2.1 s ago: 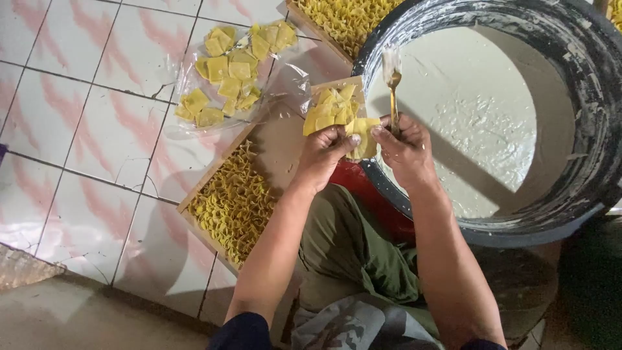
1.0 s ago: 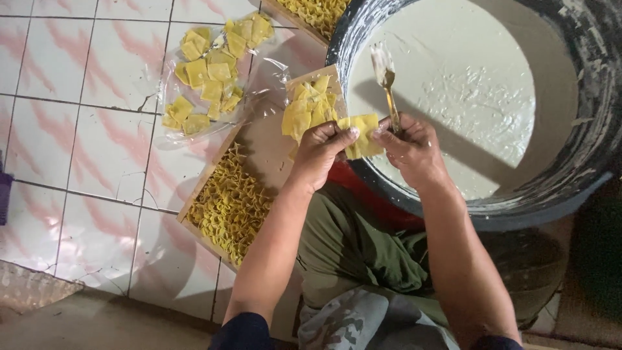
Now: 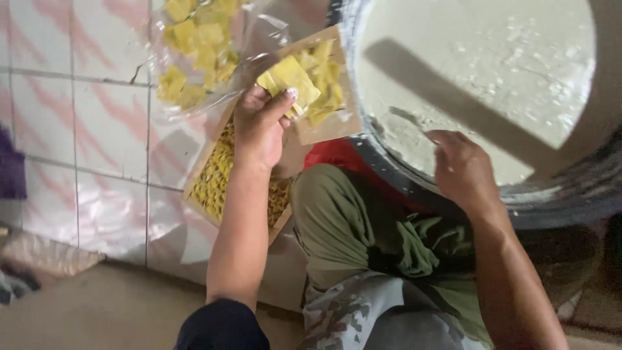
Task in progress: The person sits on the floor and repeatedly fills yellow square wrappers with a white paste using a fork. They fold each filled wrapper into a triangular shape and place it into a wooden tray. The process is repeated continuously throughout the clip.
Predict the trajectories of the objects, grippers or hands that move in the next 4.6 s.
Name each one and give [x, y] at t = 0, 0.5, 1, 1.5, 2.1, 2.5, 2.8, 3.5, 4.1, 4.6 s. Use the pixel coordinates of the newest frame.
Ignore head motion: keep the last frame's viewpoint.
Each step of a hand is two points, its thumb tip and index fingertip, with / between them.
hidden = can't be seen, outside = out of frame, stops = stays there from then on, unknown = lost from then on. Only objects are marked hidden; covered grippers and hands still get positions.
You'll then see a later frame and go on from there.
metal fork: [412, 121] [428, 126] [427, 85] [465, 92] [472, 99] [432, 104] [459, 111] [465, 110] [458, 112] [463, 110]
yellow square wrapper: [291, 86] [276, 112] [388, 135] [423, 142] [431, 146] [400, 153] [423, 163] [430, 161] stops
yellow square wrapper: hidden hidden hidden hidden [286, 134] [303, 157] [354, 176] [364, 164] [360, 159] [361, 167]
left hand: [297, 82]/[285, 85] [274, 102]/[275, 101] [273, 114]/[269, 101] [302, 127]/[299, 119] [278, 141]/[281, 128] [316, 159]/[303, 146] [350, 167]/[350, 176] [371, 167]/[366, 151] [365, 155]/[360, 146] [377, 167]/[361, 146]
right hand: [439, 150]/[426, 135] [440, 146]/[430, 132] [397, 138]/[405, 134] [432, 142]/[439, 150] [438, 146]/[441, 144] [411, 155]/[423, 169] [430, 164]/[436, 171] [435, 161]/[441, 166] [430, 160]/[437, 170] [433, 160]/[441, 171]

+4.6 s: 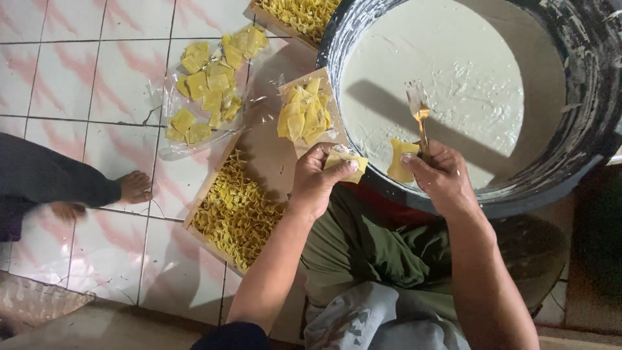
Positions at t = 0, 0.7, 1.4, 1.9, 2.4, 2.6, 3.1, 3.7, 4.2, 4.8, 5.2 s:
metal fork: [421, 119] [381, 131] [375, 140] [392, 155] [422, 118] [421, 120] [413, 120] [377, 146] [377, 159] [401, 136] [414, 143]
yellow square wrapper: [402, 160] [375, 172] [378, 177] [373, 164] [395, 154] [390, 163] [386, 164] [338, 128] [331, 128] [393, 116] [394, 112]
left hand: [359, 164]/[345, 150] [351, 154]/[359, 164] [380, 175]/[379, 165] [369, 166]/[369, 149] [378, 189]/[358, 131] [376, 154]/[374, 133] [376, 163]/[378, 167] [328, 116]/[334, 125] [315, 118]/[323, 121] [369, 105]/[379, 108] [376, 102]/[391, 105]
right hand: [404, 160]/[412, 168] [383, 169]/[390, 169] [379, 171]/[385, 165] [393, 157]/[398, 153] [394, 152]/[401, 169] [398, 160]/[407, 177] [379, 163]/[397, 172] [400, 163]/[389, 157] [396, 166]/[387, 161] [408, 169]/[414, 148] [443, 174]/[436, 160]

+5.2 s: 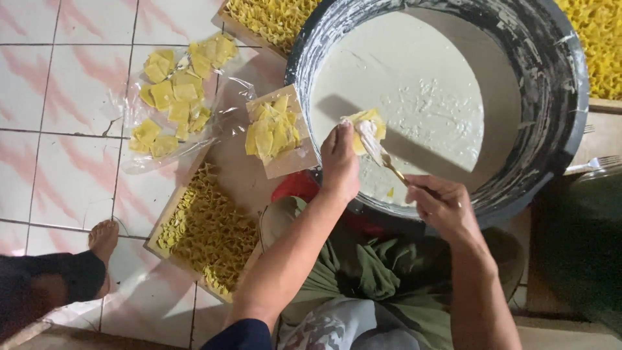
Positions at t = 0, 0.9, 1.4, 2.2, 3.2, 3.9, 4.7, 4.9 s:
metal fork: [386, 159] [352, 173] [368, 154] [392, 166] [452, 152] [446, 177] [413, 141] [405, 140]
yellow square wrapper: [365, 131] [322, 128] [347, 133] [368, 159] [388, 167] [394, 183] [403, 179] [389, 175]
left hand: [347, 121]/[362, 124] [303, 114]/[307, 119] [322, 125]/[329, 125] [353, 144]/[359, 150] [374, 180]/[370, 161] [383, 187]/[386, 180] [379, 196]/[398, 185] [363, 190]/[385, 184]
right hand: [414, 191]/[406, 177] [369, 182]/[360, 179] [380, 187]/[383, 169] [386, 170]/[394, 166] [399, 176]/[418, 160] [404, 185]/[416, 182] [396, 191]/[393, 188] [375, 183]/[399, 150]

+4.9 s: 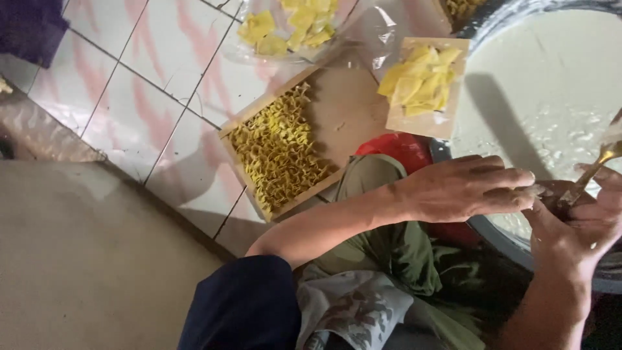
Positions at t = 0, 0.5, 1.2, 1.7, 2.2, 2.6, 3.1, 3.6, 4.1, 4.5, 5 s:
metal fork: [598, 163] [576, 180] [553, 196] [564, 178] [566, 177] [561, 173] [567, 173] [562, 172] [560, 145] outside [604, 173]
yellow square wrapper: [537, 191] [347, 102] [314, 157] hidden hidden hidden hidden hidden hidden hidden hidden
yellow square wrapper: hidden hidden hidden hidden hidden [399, 102] [359, 110] [423, 133] [481, 175] [548, 179] [548, 179]
yellow square wrapper: hidden hidden hidden hidden hidden hidden hidden hidden hidden [402, 82] [415, 80]
left hand: [483, 190]/[527, 197] [340, 109]/[341, 102] [328, 175]/[327, 156] [336, 140]/[345, 133] [402, 100]/[400, 90] [403, 101]/[394, 96] [371, 110]/[365, 97] [438, 134]/[441, 127] [478, 157]/[480, 147] [396, 105]/[398, 94] [388, 82]/[393, 77]
right hand: [518, 191]/[577, 171] [532, 208]/[526, 200] [520, 205]/[516, 202] [516, 200]/[529, 200] [524, 199]/[517, 207] [520, 195]/[516, 203] [527, 195]/[523, 194] [524, 195]/[519, 193] [514, 176]/[516, 177] [590, 200]/[593, 189] [550, 192]/[548, 201]

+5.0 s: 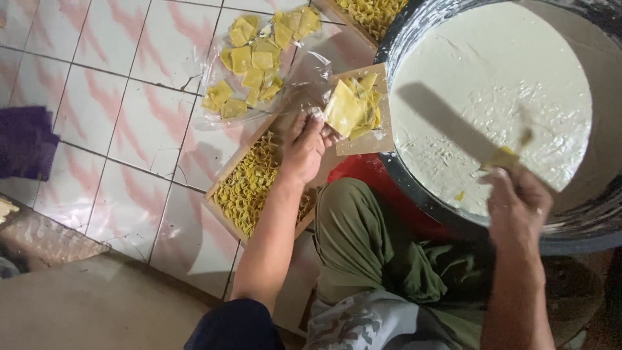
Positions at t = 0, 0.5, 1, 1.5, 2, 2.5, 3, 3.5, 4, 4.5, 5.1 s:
metal fork: [523, 144] [431, 96] [436, 109] [469, 105] [492, 107] [430, 182] [433, 175] [463, 155] [490, 177] [535, 144] [559, 167]
yellow square wrapper: [343, 109] [385, 140] [408, 153] [432, 155] [436, 133] [411, 128] [399, 118] [463, 125] [454, 125] [475, 166] [493, 168]
left hand: [320, 118]/[324, 111] [384, 142]/[379, 138] [405, 149]/[398, 151] [433, 149]/[428, 152] [425, 127]/[424, 133] [422, 126]/[412, 123] [386, 106]/[387, 120] [449, 111]/[449, 117] [440, 108]/[449, 119] [464, 148]/[469, 156] [484, 175]/[481, 154]
right hand: [489, 172]/[487, 182] [398, 144]/[405, 139] [409, 156]/[416, 148] [436, 150]/[447, 143] [497, 143]/[489, 129] [448, 204]/[439, 190] [460, 187]/[445, 177] [462, 184]/[474, 165] [511, 201]/[507, 193] [492, 168]/[508, 179] [502, 182]/[517, 176]

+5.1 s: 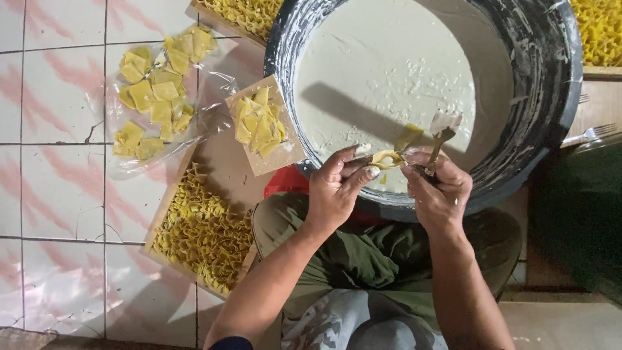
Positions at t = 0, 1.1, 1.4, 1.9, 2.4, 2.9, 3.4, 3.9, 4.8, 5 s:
metal fork: [439, 144] [441, 168] [423, 162] [389, 124] [398, 126] [404, 127] [409, 127] [402, 135] [306, 114] [293, 100]
yellow square wrapper: [386, 159] [387, 181] [380, 178] [366, 173] [191, 190] [255, 213] hidden hidden hidden hidden
left hand: [376, 171]/[369, 152] [380, 182]/[382, 182] [371, 179]/[374, 178] [344, 183]/[368, 182] [187, 195]/[184, 196] [252, 206]/[260, 214] [245, 218]/[249, 216] [267, 144]/[253, 131] [256, 150]/[255, 148] [255, 147]/[257, 148]
right hand: [400, 168]/[410, 160] [388, 182]/[414, 154] [385, 172]/[400, 157] [366, 179]/[382, 145] [415, 164]/[409, 155] [409, 165]/[403, 170] [395, 167]/[404, 148] [385, 171]/[393, 156] [283, 146]/[291, 138] [272, 146]/[278, 137]

